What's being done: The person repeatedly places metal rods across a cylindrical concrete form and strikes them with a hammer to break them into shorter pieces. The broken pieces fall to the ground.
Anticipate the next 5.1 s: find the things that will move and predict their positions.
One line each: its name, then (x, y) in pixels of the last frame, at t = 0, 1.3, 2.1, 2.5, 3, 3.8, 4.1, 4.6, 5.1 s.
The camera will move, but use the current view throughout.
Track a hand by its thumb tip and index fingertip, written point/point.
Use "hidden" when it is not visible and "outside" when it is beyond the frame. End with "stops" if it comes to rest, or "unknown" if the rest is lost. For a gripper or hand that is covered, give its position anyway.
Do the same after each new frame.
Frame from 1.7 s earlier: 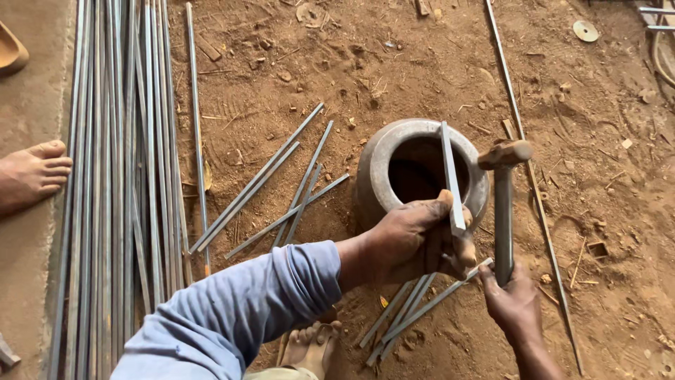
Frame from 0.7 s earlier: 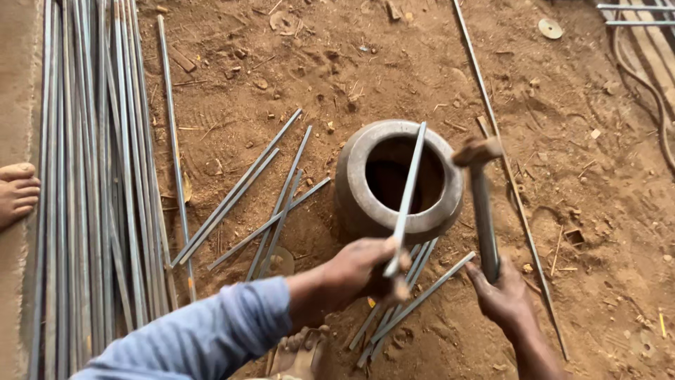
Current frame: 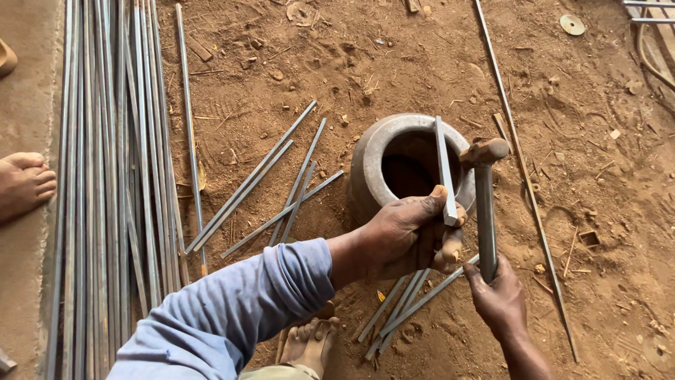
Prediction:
hammer with metal handle: (485, 206) (491, 157) (467, 229) (476, 240) (610, 185) (507, 126) (452, 142) (443, 167) (483, 248)
short square metal rod: (444, 169) (367, 192) (270, 214) stops
short square metal rod: (384, 307) (384, 307) (384, 307) (417, 266) (345, 187) (291, 171) (280, 178) (254, 180) (320, 278)
left hand: (432, 190)/(456, 221) (312, 240)/(296, 243) (377, 313)/(367, 313) (374, 285)/(360, 287) (311, 228)/(310, 239) (304, 227)/(306, 230) (303, 228)/(306, 233) (299, 233)/(295, 223) (320, 230)/(335, 209)
right hand: (467, 268)/(482, 270) (475, 235)/(494, 229) (469, 293)/(479, 291) (477, 298)/(480, 298) (528, 269)/(517, 261) (475, 220)/(479, 230) (445, 220)/(450, 224) (438, 232)/(440, 239) (461, 316)/(463, 311)

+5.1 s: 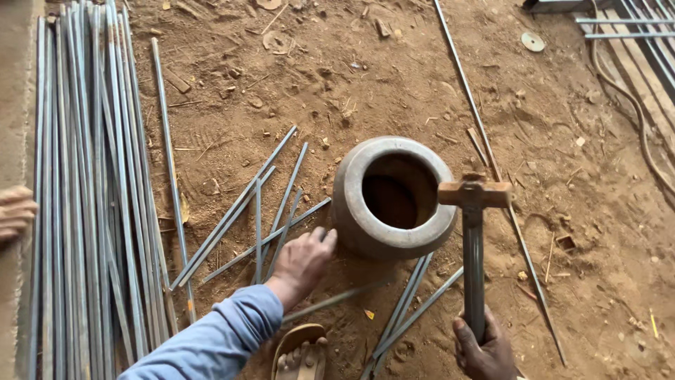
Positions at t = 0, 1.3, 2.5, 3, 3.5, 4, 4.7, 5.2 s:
hammer with metal handle: (472, 253) (446, 257) (459, 262) (485, 248) (536, 209) (516, 220) (470, 234) (446, 217)
short square metal rod: (335, 300) (398, 196) (420, 178) (416, 174) (404, 189) (388, 212) (414, 191) (401, 170)
left hand: (316, 248)/(330, 226) (353, 246)/(361, 250) (421, 206)/(433, 226) (401, 231)/(405, 258) (380, 252)/(374, 280) (378, 275)/(372, 310) (406, 222)/(412, 258) (373, 232)/(357, 242)
right hand: (458, 320)/(460, 315) (451, 317)/(452, 317) (458, 319)/(463, 318) (472, 318)/(476, 317) (482, 281)/(492, 285) (479, 281)/(495, 283) (459, 292)/(473, 294) (446, 284)/(459, 287)

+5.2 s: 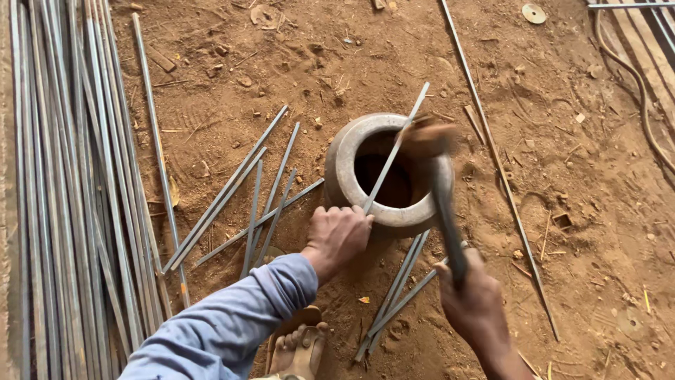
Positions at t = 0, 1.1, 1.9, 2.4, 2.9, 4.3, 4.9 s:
hammer with metal handle: (443, 201) (470, 215) (496, 213) (455, 249) (465, 236) (453, 219) (451, 217)
short square metal rod: (395, 151) (428, 175) (383, 201) (405, 176) (384, 166) (408, 173) (410, 153)
left hand: (368, 215)/(351, 226) (416, 210)/(436, 249) (386, 278)/(370, 315) (400, 211)/(420, 260) (386, 218)/(378, 257) (400, 215)/(414, 244) (396, 182)/(404, 217)
right hand: (441, 268)/(455, 271) (456, 275)/(468, 280) (470, 266)/(480, 275) (448, 287)/(455, 292) (458, 275)/(458, 281) (453, 278)/(462, 275) (446, 275)/(450, 278)

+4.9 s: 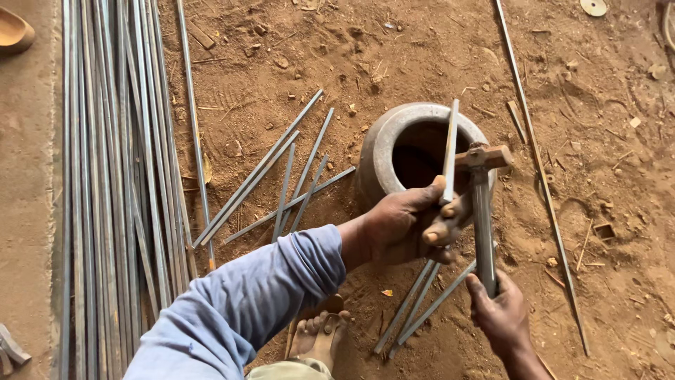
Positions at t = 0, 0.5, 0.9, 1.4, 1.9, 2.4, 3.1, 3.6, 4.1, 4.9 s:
hammer with metal handle: (482, 220) (493, 204) (530, 238) (468, 258) (552, 209) (624, 155) (529, 203) (511, 209) (504, 214) (614, 145)
short square metal rod: (450, 151) (439, 134) (433, 142) (450, 160) (411, 162) (387, 179) (393, 180) (450, 178) (454, 171) (380, 175)
left hand: (431, 180)/(437, 217) (393, 193)/(349, 182) (386, 202)/(342, 172) (438, 186)/(456, 223) (371, 215)/(372, 242) (342, 233)/(330, 261) (345, 217)/(350, 189) (443, 200)/(456, 215) (444, 197)/(476, 210) (338, 229)/(330, 247)
right hand: (471, 280)/(475, 283) (466, 281)/(485, 277) (494, 300)/(510, 310) (457, 316)/(472, 314) (498, 294)/(506, 290) (523, 246)/(535, 249) (503, 282)/(505, 272) (489, 273)/(502, 272) (483, 278)/(485, 276) (519, 239)/(526, 244)

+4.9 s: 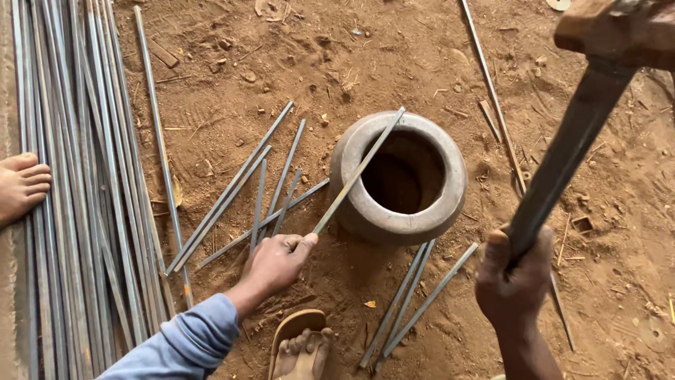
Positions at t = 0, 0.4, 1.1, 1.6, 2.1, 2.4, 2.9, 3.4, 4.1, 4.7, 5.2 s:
hammer with metal handle: (575, 127) (436, 149) (489, 193) (512, 259) (507, 261) (567, 180) (434, 148) (403, 157) (388, 264) (389, 272) (387, 280)
short square metal rod: (356, 174) (348, 186) (251, 210) stops
short square metal rod: (394, 304) (394, 304) (394, 304) (397, 286) (414, 254) (313, 187) (318, 193) (318, 204) (345, 206) (349, 202) (361, 199)
left hand: (314, 234)/(310, 252) (304, 250)/(288, 263) (366, 313)/(349, 305) (383, 326)/(372, 314) (340, 297)/(352, 273) (272, 257)/(278, 228) (264, 259)/(273, 228) (262, 266)/(276, 231) (343, 214)/(360, 225) (334, 204)/(371, 214) (344, 210)/(378, 229)
right hand: (491, 229)/(501, 233) (443, 221)/(450, 224) (481, 258)/(485, 266) (510, 271)/(505, 278) (496, 253)/(496, 256) (515, 229)/(525, 214) (447, 210)/(450, 205) (405, 220)/(418, 211) (366, 301)/(373, 308) (369, 304)/(387, 302) (367, 305)/(386, 297)

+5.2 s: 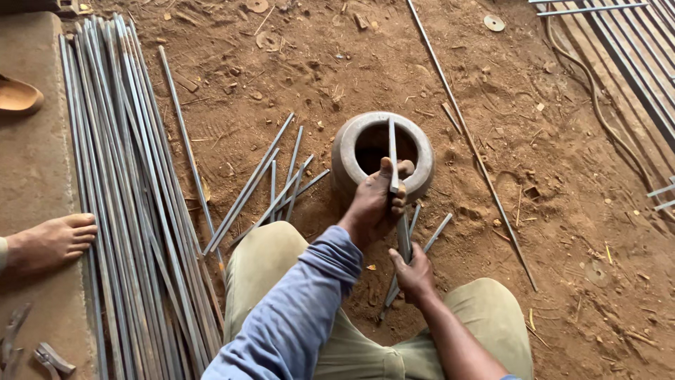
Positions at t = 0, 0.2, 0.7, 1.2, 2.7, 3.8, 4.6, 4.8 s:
hammer with metal handle: (403, 232) (434, 195) (437, 198) (423, 225) (425, 222) (438, 206) (434, 213) (435, 214)
short square metal rod: (393, 154) (390, 141) (383, 151) (400, 148) (399, 145) (398, 151) (406, 149) (404, 146)
left hand: (381, 166)/(402, 178) (376, 176)/(374, 198) (368, 196)/(361, 205) (395, 159)/(407, 184) (396, 159)/(413, 162) (394, 191)/(399, 209) (405, 168)/(418, 181) (402, 170)/(420, 183)
right hand: (392, 251)/(403, 247) (415, 237)/(422, 239) (421, 238)/(430, 238) (413, 265)/(423, 265) (414, 261)/(424, 264) (429, 239)/(437, 241) (426, 254)/(437, 248) (427, 254)/(439, 249)

